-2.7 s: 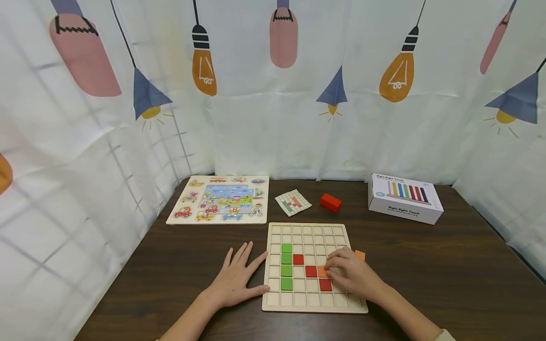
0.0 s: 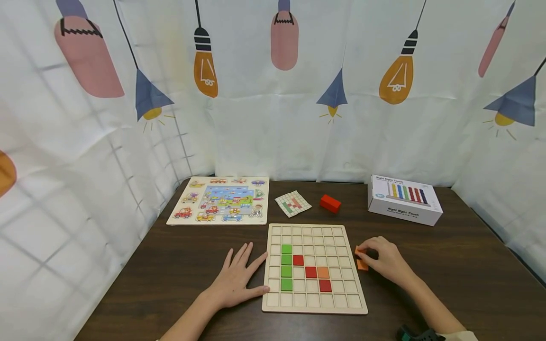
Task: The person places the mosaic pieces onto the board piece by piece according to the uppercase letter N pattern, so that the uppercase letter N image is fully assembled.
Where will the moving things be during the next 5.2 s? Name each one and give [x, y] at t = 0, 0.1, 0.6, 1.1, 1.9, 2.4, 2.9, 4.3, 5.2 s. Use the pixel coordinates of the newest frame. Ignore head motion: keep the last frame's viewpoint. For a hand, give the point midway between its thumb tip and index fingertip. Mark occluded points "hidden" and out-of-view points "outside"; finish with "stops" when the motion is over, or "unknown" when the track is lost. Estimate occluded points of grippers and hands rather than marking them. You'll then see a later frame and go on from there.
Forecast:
orange square mosaic tile: [359, 251] [358, 251] [345, 252] [328, 258] [321, 259] stops
right hand: [351, 257] [350, 256] [337, 259] [320, 264] [312, 267] [312, 268] [312, 268] [322, 265] [345, 265]

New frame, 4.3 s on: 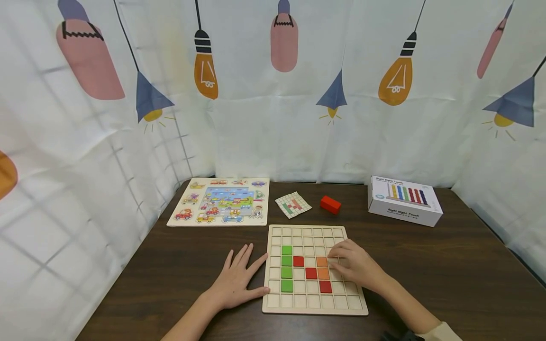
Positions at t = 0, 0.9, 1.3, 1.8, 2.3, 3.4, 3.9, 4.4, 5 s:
orange square mosaic tile: hidden [363, 265] [363, 265] [363, 264] [363, 263] [342, 255] [329, 253] [321, 251] [320, 250]
right hand: [322, 266] [345, 266] [351, 268] [353, 268] [353, 269] [332, 261] [320, 258] [312, 257] [310, 256]

